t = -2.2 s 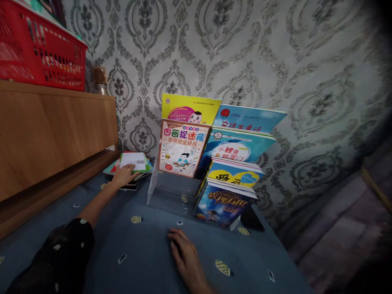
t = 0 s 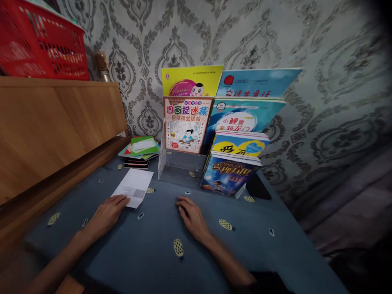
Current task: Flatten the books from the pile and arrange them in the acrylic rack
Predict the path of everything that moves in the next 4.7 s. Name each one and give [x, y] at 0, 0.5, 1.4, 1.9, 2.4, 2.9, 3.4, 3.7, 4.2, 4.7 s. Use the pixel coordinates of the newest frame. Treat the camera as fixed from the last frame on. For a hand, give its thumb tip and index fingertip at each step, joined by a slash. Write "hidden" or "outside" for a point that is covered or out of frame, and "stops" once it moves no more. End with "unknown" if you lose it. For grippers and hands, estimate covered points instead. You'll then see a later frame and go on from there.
thin white booklet with gray band: [133, 187] [164, 233] [191, 246] [189, 244] [191, 248] [193, 248] stops
left hand: [122, 206]/[131, 202] [154, 263]/[172, 259] outside/[212, 276] [181, 215]/[183, 202] [184, 215]/[186, 206] [188, 216]/[189, 207] [199, 220]/[200, 212] [208, 225]/[210, 216] [212, 228]/[218, 220] [214, 230]/[222, 227]
right hand: [181, 207]/[174, 207] [169, 223]/[163, 218] [193, 225]/[193, 206] [197, 228]/[196, 208] [204, 226]/[199, 209] [205, 225]/[204, 217] [213, 220]/[206, 209] [218, 217]/[213, 198] [223, 213]/[217, 198] [220, 213]/[213, 199]

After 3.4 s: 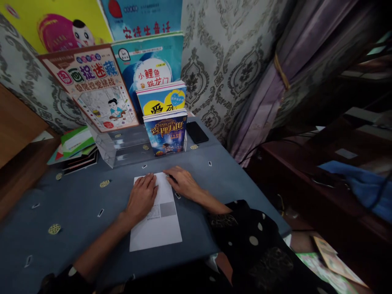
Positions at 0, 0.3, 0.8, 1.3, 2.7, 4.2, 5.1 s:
thin white booklet with gray band: [154, 210] [154, 209] [154, 210] [154, 210] [155, 192] stops
left hand: [156, 185]/[158, 177] [165, 184]/[166, 176] [169, 185]/[173, 175] [169, 185]/[175, 179] [166, 216]/[169, 195] [165, 171]/[171, 165] [167, 176]/[174, 172]
right hand: [167, 178]/[161, 172] [170, 174]/[163, 161] [173, 169]/[166, 159] [170, 170]/[163, 162] [168, 173]/[160, 168] [170, 171]/[162, 165] [169, 164]/[163, 159]

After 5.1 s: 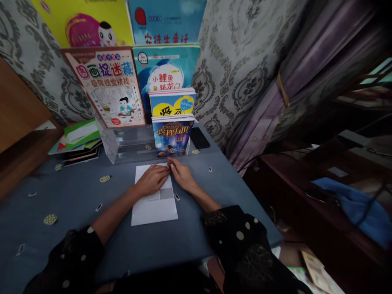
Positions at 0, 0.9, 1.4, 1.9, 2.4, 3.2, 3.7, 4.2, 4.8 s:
left hand: [168, 177]/[175, 174] [169, 234]/[182, 226] [155, 202]/[163, 194] [131, 175]/[142, 169] [130, 176]/[141, 168] [130, 176]/[141, 171] [139, 178]/[143, 171] [163, 172]/[167, 168] [167, 174]/[173, 169]
right hand: [171, 165]/[165, 160] [168, 173]/[163, 165] [167, 177]/[162, 168] [165, 177]/[158, 170] [134, 201]/[126, 193] [153, 251]/[146, 217] [175, 244]/[165, 216] [172, 243]/[166, 217] [179, 241]/[165, 217]

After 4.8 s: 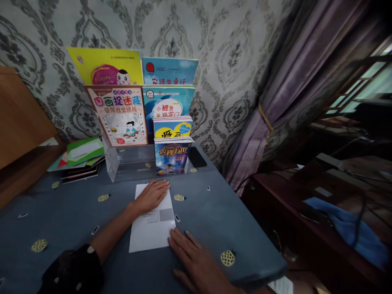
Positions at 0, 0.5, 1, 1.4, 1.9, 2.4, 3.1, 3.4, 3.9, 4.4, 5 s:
thin white booklet with gray band: [153, 214] [152, 214] [152, 214] [152, 213] [153, 212] [153, 212] [162, 217] [163, 214] [161, 207] [161, 204] [161, 202]
left hand: [166, 192]/[172, 187] [167, 203]/[175, 196] [167, 219]/[176, 207] [158, 209]/[150, 191] [157, 208]/[149, 191] [151, 203]/[146, 188] [155, 231]/[161, 210] [167, 256]/[168, 219] [164, 240]/[169, 217] [162, 233]/[168, 213] [162, 231]/[167, 211]
right hand: [180, 268]/[165, 239] [180, 267]/[165, 239] [179, 267]/[164, 239] [178, 265]/[165, 239] [165, 199]/[160, 189] [165, 193]/[160, 184] [165, 193]/[160, 184] [165, 193]/[160, 185] [166, 190]/[161, 181] stops

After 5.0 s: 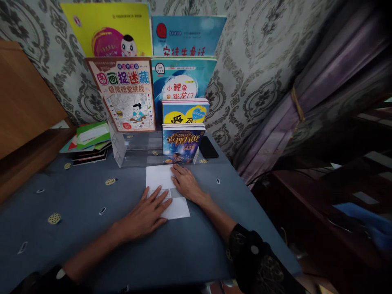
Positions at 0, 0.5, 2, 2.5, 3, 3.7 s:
left hand: [166, 220]/[173, 201] [164, 220]/[172, 199] [178, 197]/[183, 188] [179, 230]/[191, 220] [149, 242]/[158, 222] [143, 242]/[152, 225]
right hand: [173, 178]/[170, 168] [173, 179]/[170, 170] [174, 172]/[170, 168] [171, 178]/[170, 169] [170, 185]/[170, 170] [149, 209]/[141, 197]

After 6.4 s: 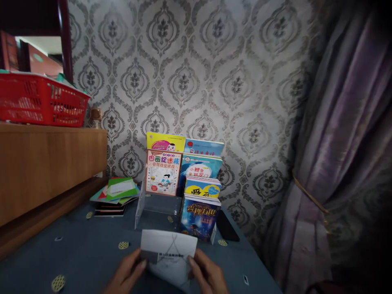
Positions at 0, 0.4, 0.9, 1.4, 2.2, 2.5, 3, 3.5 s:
thin white booklet with gray band: [168, 258] [161, 182] [160, 166] [161, 170] [162, 173] stops
left hand: [142, 263]/[147, 250] [150, 181]/[151, 182] [151, 165]/[153, 163] [151, 168]/[152, 167] [149, 169]/[148, 170] stops

